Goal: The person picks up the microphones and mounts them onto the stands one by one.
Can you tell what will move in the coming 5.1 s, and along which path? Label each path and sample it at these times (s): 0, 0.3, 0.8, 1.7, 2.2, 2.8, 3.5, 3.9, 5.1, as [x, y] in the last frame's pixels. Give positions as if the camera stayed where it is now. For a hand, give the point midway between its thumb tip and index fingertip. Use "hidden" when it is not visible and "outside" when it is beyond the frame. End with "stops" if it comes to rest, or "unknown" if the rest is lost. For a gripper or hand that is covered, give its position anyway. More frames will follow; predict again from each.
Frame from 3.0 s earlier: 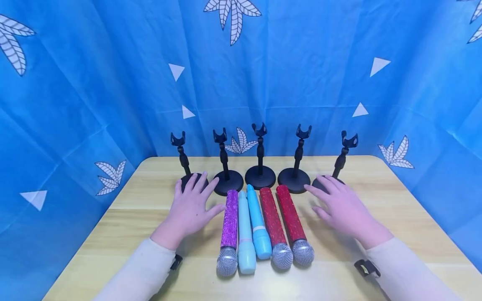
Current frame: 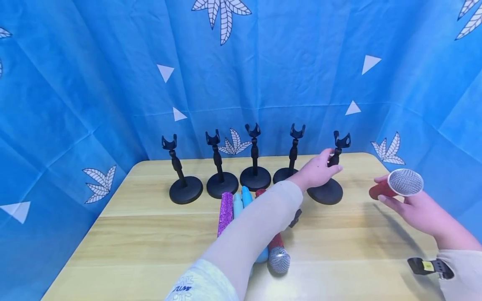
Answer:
red glitter microphone: [394, 186] [392, 180] [379, 172] [338, 144] [315, 141] [309, 148] [307, 142] [306, 143] [303, 167]
black microphone stand: [334, 164] [332, 168] [325, 178] [299, 192] [296, 194] [295, 195] [295, 196] stops
left hand: [337, 157] [337, 162] [331, 174] [303, 189] [296, 191] stops
right hand: [376, 193] [374, 189] [360, 179] [316, 149] [295, 147] [288, 159] [288, 157] [285, 161] [285, 164]

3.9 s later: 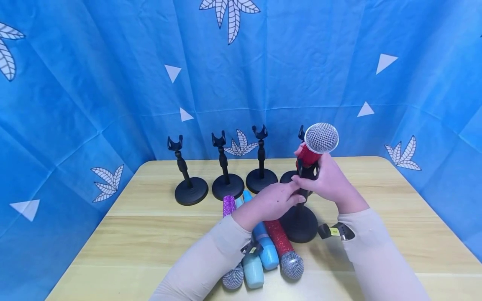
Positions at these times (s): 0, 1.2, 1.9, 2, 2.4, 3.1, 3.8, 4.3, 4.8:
red glitter microphone: [315, 146] [311, 172] [310, 178] stops
black microphone stand: [303, 201] [302, 204] [302, 209] [302, 210] [301, 210] [298, 222] stops
right hand: [293, 165] [293, 168] [291, 171] [291, 171] [289, 167] [291, 169] [293, 172] [306, 169] [301, 222]

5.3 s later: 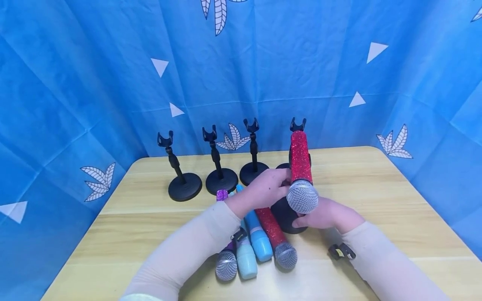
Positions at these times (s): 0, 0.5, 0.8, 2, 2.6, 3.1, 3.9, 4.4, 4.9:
red glitter microphone: [300, 169] [301, 168] [301, 168] [305, 169] [298, 167] [303, 168] [303, 157] stops
black microphone stand: [289, 211] [289, 210] [290, 210] [292, 204] [290, 213] [291, 207] stops
left hand: [294, 186] [293, 187] [293, 187] [295, 185] [292, 181] [293, 179] [292, 170] stops
right hand: [291, 211] [293, 218] [294, 219] [292, 219] [293, 220] [293, 193] [293, 188] [290, 182] [290, 182]

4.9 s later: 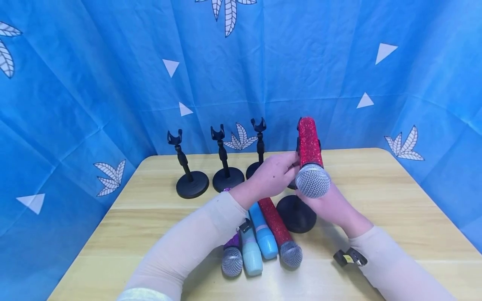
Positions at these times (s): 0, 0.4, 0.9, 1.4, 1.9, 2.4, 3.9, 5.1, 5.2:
red glitter microphone: [310, 155] [312, 155] [310, 154] [310, 155] [308, 154] [308, 155] [367, 124] [361, 118] [361, 117]
black microphone stand: [297, 202] [298, 201] [299, 199] [296, 199] [296, 202] [299, 199] [346, 159] [344, 151] [344, 151]
left hand: [300, 167] [300, 168] [299, 167] [298, 167] [299, 169] [283, 217] [325, 192] [325, 186] [324, 186]
right hand: [296, 182] [297, 180] [303, 186] [298, 184] [294, 190] [305, 222] [337, 195] [334, 183] [333, 184]

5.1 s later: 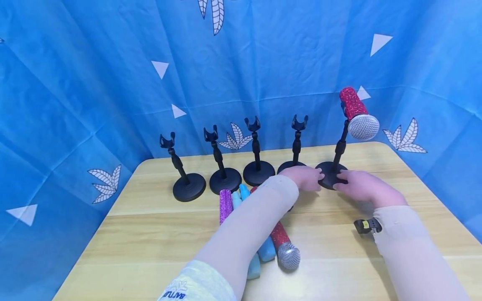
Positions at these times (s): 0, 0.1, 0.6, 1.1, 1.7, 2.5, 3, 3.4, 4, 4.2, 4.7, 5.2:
red glitter microphone: [278, 233] [278, 233] [278, 233] [278, 233] [278, 233] [281, 231] [295, 214] [316, 186] [329, 164] [331, 162] [326, 162] [321, 156]
black microphone stand: [296, 150] [296, 150] [296, 150] [296, 150] [296, 150] [296, 150] [296, 150] [296, 150] [296, 151] [295, 154] [296, 168] [278, 180]
left hand: [323, 183] [323, 183] [319, 186] [311, 185] [266, 178] [250, 170] [265, 158] [284, 149] [295, 142] [294, 144] [299, 163] [282, 173]
right hand: [332, 181] [332, 181] [328, 183] [321, 185] [285, 200] [278, 224] [294, 213] [309, 190] [320, 168] [321, 165] [318, 164] [313, 162]

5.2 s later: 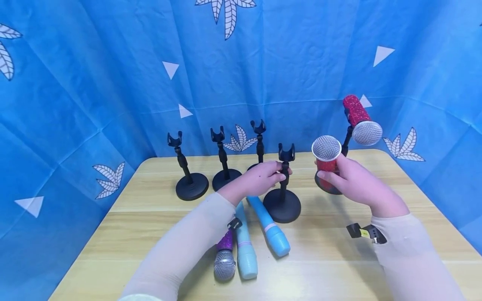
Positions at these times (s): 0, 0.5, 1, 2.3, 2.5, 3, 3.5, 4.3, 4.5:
red glitter microphone: [327, 159] [316, 148] [303, 130] [282, 138] [284, 138] [283, 138] [280, 138] [281, 160] [280, 161]
black microphone stand: [284, 181] [277, 185] [277, 185] [277, 184] [277, 185] [277, 185] [277, 185] [276, 191] [275, 191]
left hand: [286, 175] [279, 180] [279, 181] [278, 180] [279, 180] [277, 179] [275, 179] stops
right hand: [317, 166] [300, 155] [287, 133] [269, 138] [268, 138] [265, 151] [266, 150] [266, 154] [264, 158]

